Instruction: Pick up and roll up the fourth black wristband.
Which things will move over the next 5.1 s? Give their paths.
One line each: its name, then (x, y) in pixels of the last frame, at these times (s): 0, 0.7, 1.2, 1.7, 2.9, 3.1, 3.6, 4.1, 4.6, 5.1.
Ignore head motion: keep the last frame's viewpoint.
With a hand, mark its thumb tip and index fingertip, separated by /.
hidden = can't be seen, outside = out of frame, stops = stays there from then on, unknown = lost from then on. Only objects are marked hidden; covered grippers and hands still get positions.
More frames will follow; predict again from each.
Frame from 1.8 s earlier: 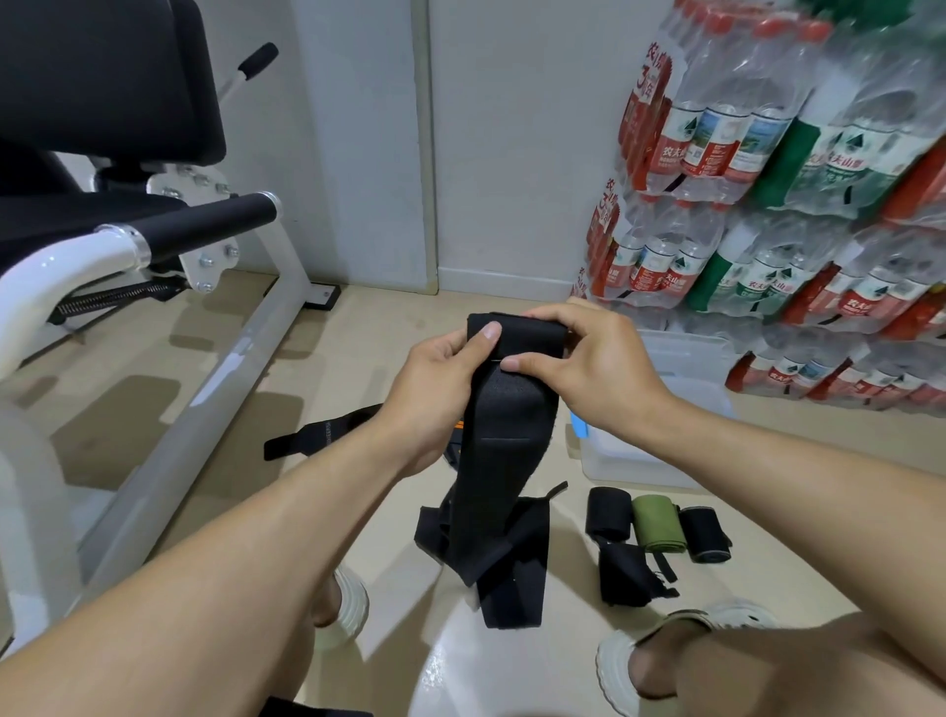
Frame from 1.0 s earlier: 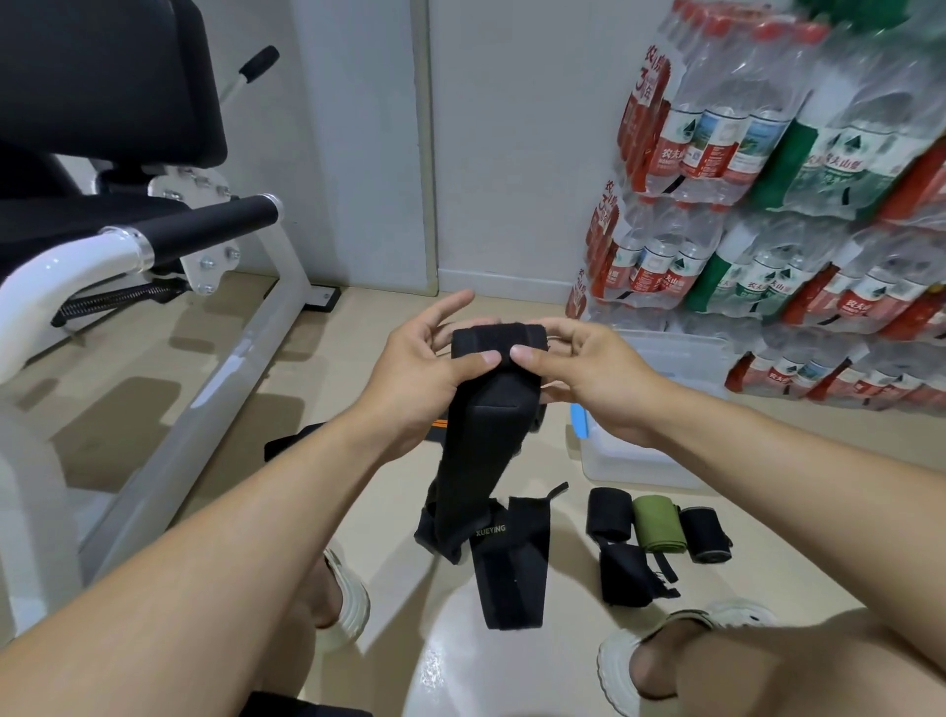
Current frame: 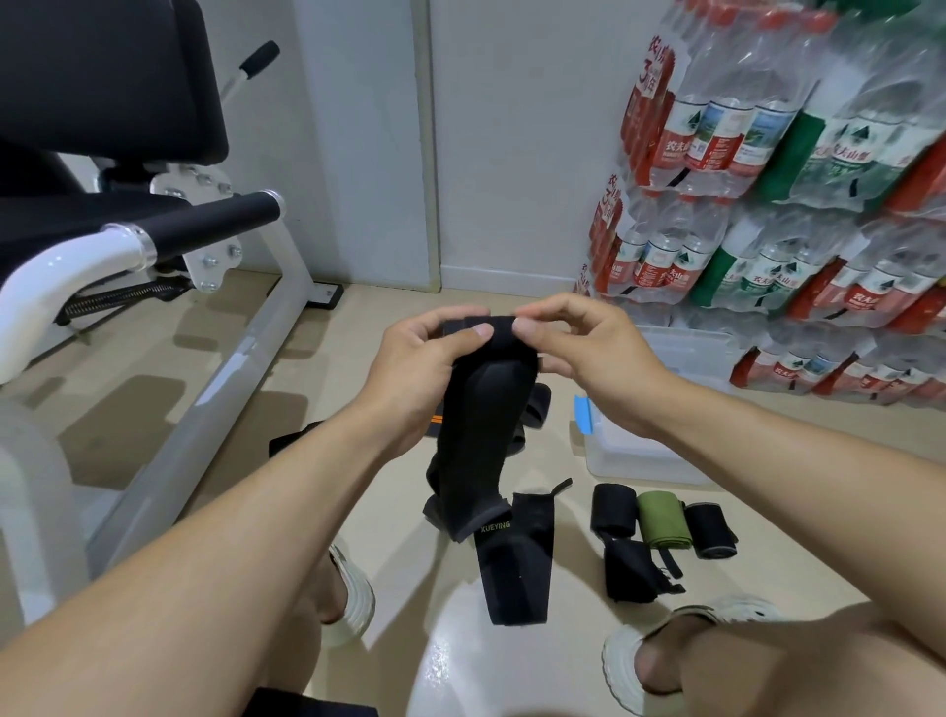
black wristband with white logo: (485, 411) (489, 408) (489, 415) (483, 422) (492, 422) (501, 422) (505, 420) (490, 413) (501, 426) (483, 405)
left hand: (487, 332)/(489, 315) (511, 345)/(487, 307) (493, 321)/(505, 340) (487, 337)/(467, 327) (505, 356)/(491, 313) (511, 360)/(472, 311) (494, 334)/(509, 344) (500, 351)/(495, 343) (492, 332)/(504, 339) (496, 354)/(489, 307)
right hand: (516, 326)/(516, 323) (528, 345)/(520, 319) (507, 357)/(524, 312) (487, 372)/(498, 324) (513, 367)/(505, 336) (518, 368)/(515, 329) (509, 381)/(518, 330) (506, 397)/(498, 322) (503, 382)/(500, 325) (503, 367)/(491, 327)

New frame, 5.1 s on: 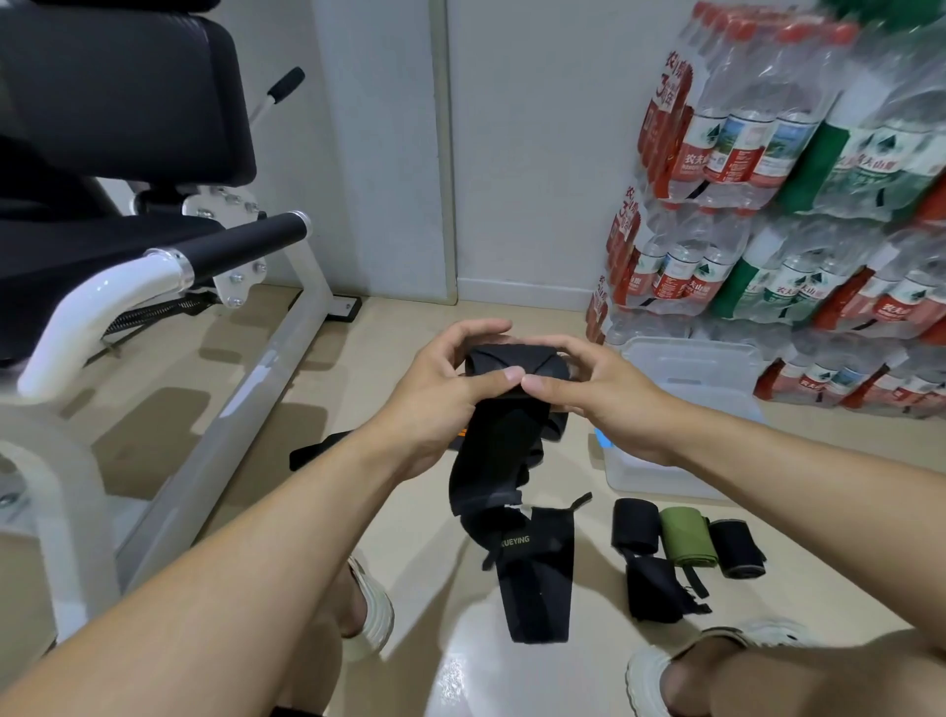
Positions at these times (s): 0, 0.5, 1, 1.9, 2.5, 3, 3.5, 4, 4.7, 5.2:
black wristband with white logo: (506, 421) (527, 438) (523, 429) (526, 431) (522, 422) (527, 424) (522, 405) (520, 404) (522, 408) (519, 395)
left hand: (519, 370)/(511, 323) (524, 379)/(513, 344) (520, 367)/(512, 337) (512, 358)/(516, 349) (520, 382)/(518, 345) (518, 362)/(508, 333) (513, 374)/(506, 334) (515, 344)/(515, 352) (526, 391)/(515, 339) (520, 359)/(523, 347)
right hand: (526, 383)/(513, 343) (541, 390)/(534, 340) (532, 398)/(534, 337) (537, 384)/(531, 340) (543, 368)/(522, 344) (539, 381)/(535, 337) (547, 353)/(527, 344) (539, 376)/(537, 332) (551, 363)/(529, 342) (539, 391)/(539, 331)

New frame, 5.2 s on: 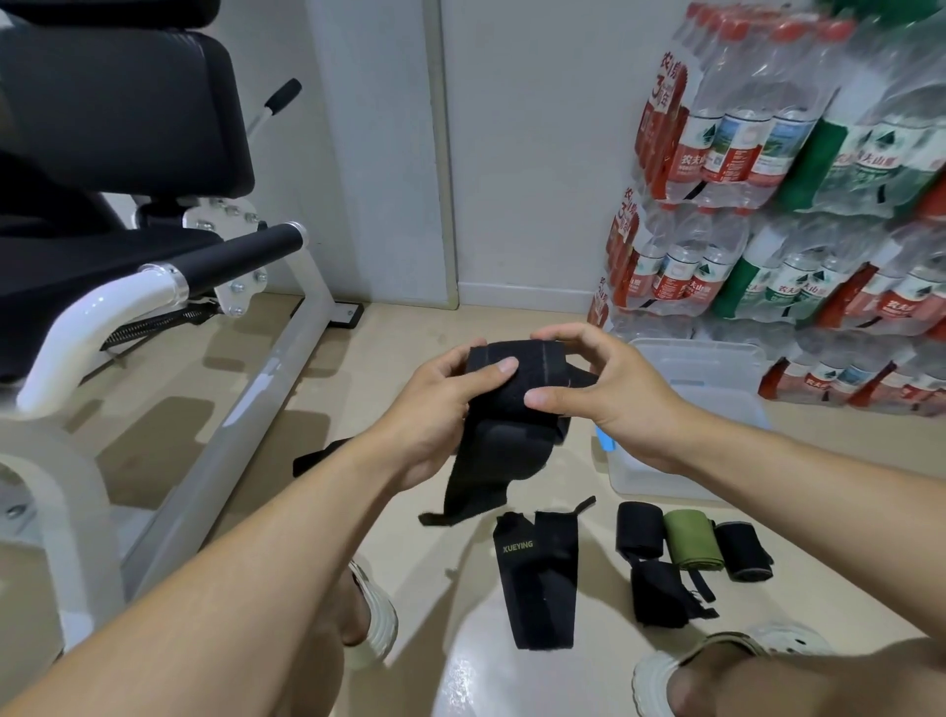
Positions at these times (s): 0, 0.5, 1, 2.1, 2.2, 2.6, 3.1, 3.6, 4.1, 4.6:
black wristband with white logo: (514, 402) (515, 408) (503, 413) (499, 414) (502, 414) (507, 387) (521, 387) (523, 399) (518, 423) (519, 424)
left hand: (515, 366)/(518, 354) (520, 384)/(498, 332) (503, 359)/(516, 357) (519, 385)/(496, 329) (524, 386)/(497, 334) (504, 359)/(511, 362) (518, 399)/(511, 352) (531, 427)/(521, 359) (541, 430)/(536, 410) (554, 427)/(537, 411)
right hand: (533, 399)/(533, 338) (537, 406)/(524, 364) (521, 413)/(520, 335) (528, 394)/(507, 367) (528, 397)/(515, 362) (528, 414)/(530, 348) (539, 361)/(517, 364) (541, 382)/(519, 381) (528, 415)/(513, 360) (514, 469)/(505, 379)

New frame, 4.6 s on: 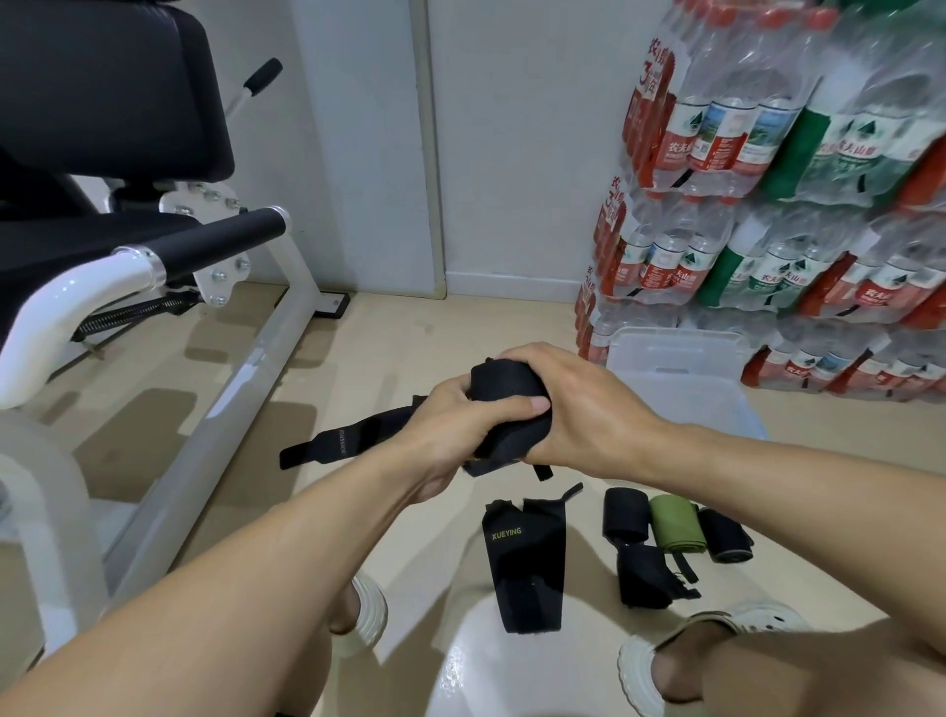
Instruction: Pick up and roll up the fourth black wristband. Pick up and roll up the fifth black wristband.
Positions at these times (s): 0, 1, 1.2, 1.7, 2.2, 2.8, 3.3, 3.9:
black wristband with white logo: (508, 407) (706, 519) (721, 558) (692, 578) (700, 586) stops
black wristband with yellow XUEYING lettering: (525, 565) (525, 565) (525, 565) (525, 565) (525, 565) (513, 552) (413, 490) (418, 471)
black wristband with orange stripes: (482, 466) (482, 466) (482, 466) (482, 466) (482, 466) (482, 466) (482, 466) (466, 424)
left hand: (543, 412)/(525, 397) (667, 513)/(638, 463) (663, 530)/(646, 491) (642, 522)/(617, 484) (581, 491)/(560, 452) (464, 478)/(444, 450) (392, 458)/(384, 472) (418, 450)/(421, 435)
right hand: (503, 455)/(494, 366) (681, 530)/(721, 514) (704, 572)/(739, 560) (678, 591)/(693, 577) (651, 524)/(658, 514) (507, 565)/(529, 572) (418, 470)/(403, 446) (492, 449)/(491, 443)

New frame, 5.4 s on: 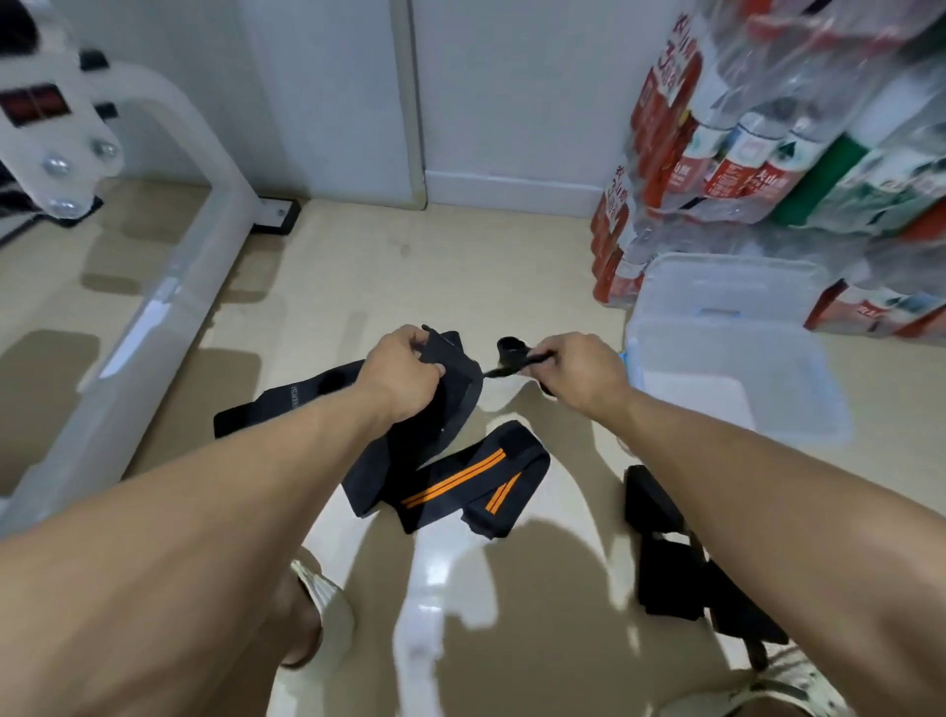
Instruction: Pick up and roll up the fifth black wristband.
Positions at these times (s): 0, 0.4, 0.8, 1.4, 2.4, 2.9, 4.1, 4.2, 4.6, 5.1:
black wristband with yellow XUEYING lettering: (433, 407) (420, 327) (553, 319) (688, 187) (601, 382) (598, 293) (762, 355) (760, 364) (687, 361) (837, 556)
black wristband with yellow XUEYING lettering: (514, 356) (595, 241) (631, 428) (658, 358) (667, 484) (626, 468) (608, 498) (609, 497) (571, 592) (572, 613)
left hand: (438, 364)/(435, 347) (393, 254)/(374, 212) (454, 234)/(435, 83) (636, 271)/(488, 197) (551, 241)/(398, 155) (553, 269)/(438, 159) (627, 284)/(504, 131) (638, 271)/(477, 153) (551, 194)/(366, 126) (648, 308)/(596, 146)
right hand: (533, 367)/(527, 368) (623, 169)/(647, 188) (661, 289)/(611, 278) (701, 176)/(646, 214) (731, 216)/(684, 267) (670, 275)/(657, 291) (659, 306)/(668, 304) (664, 316)/(667, 298) (578, 500)/(623, 523) (761, 384)/(630, 329)

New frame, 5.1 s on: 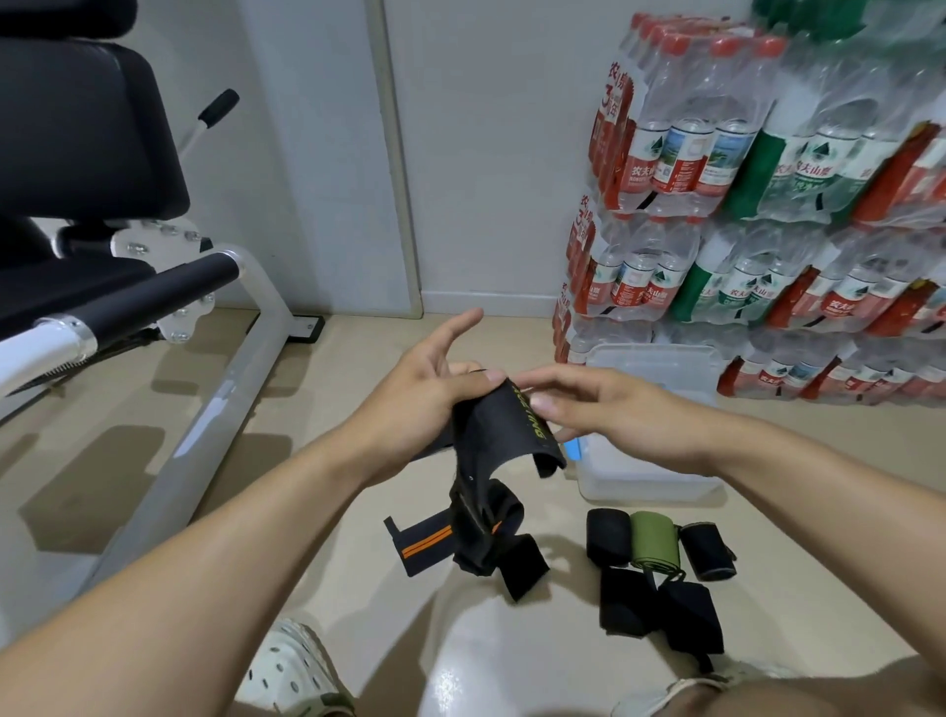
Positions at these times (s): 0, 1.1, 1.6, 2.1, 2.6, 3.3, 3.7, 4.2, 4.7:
black wristband with yellow XUEYING lettering: (500, 429) (505, 419) (519, 430) (509, 442) (529, 449) (518, 449) (523, 446) (525, 456) (504, 448)
black wristband with yellow XUEYING lettering: (491, 535) (516, 556) (513, 583) (506, 596) (504, 602) (501, 601) (504, 600) (495, 605) (487, 597)
left hand: (501, 377)/(484, 310) (505, 377)/(504, 358) (506, 351)/(513, 342) (510, 371)/(503, 369) (514, 353)/(509, 380) (508, 396)/(502, 369) (520, 386)/(512, 374) (516, 371)/(517, 390) (520, 379)/(503, 367)
right hand: (534, 403)/(504, 388) (515, 400)/(515, 345) (530, 354)/(530, 317) (515, 384)/(500, 336) (524, 373)/(510, 358) (524, 402)/(512, 344) (521, 385)/(512, 355) (522, 385)/(512, 353) (516, 407)/(504, 351)

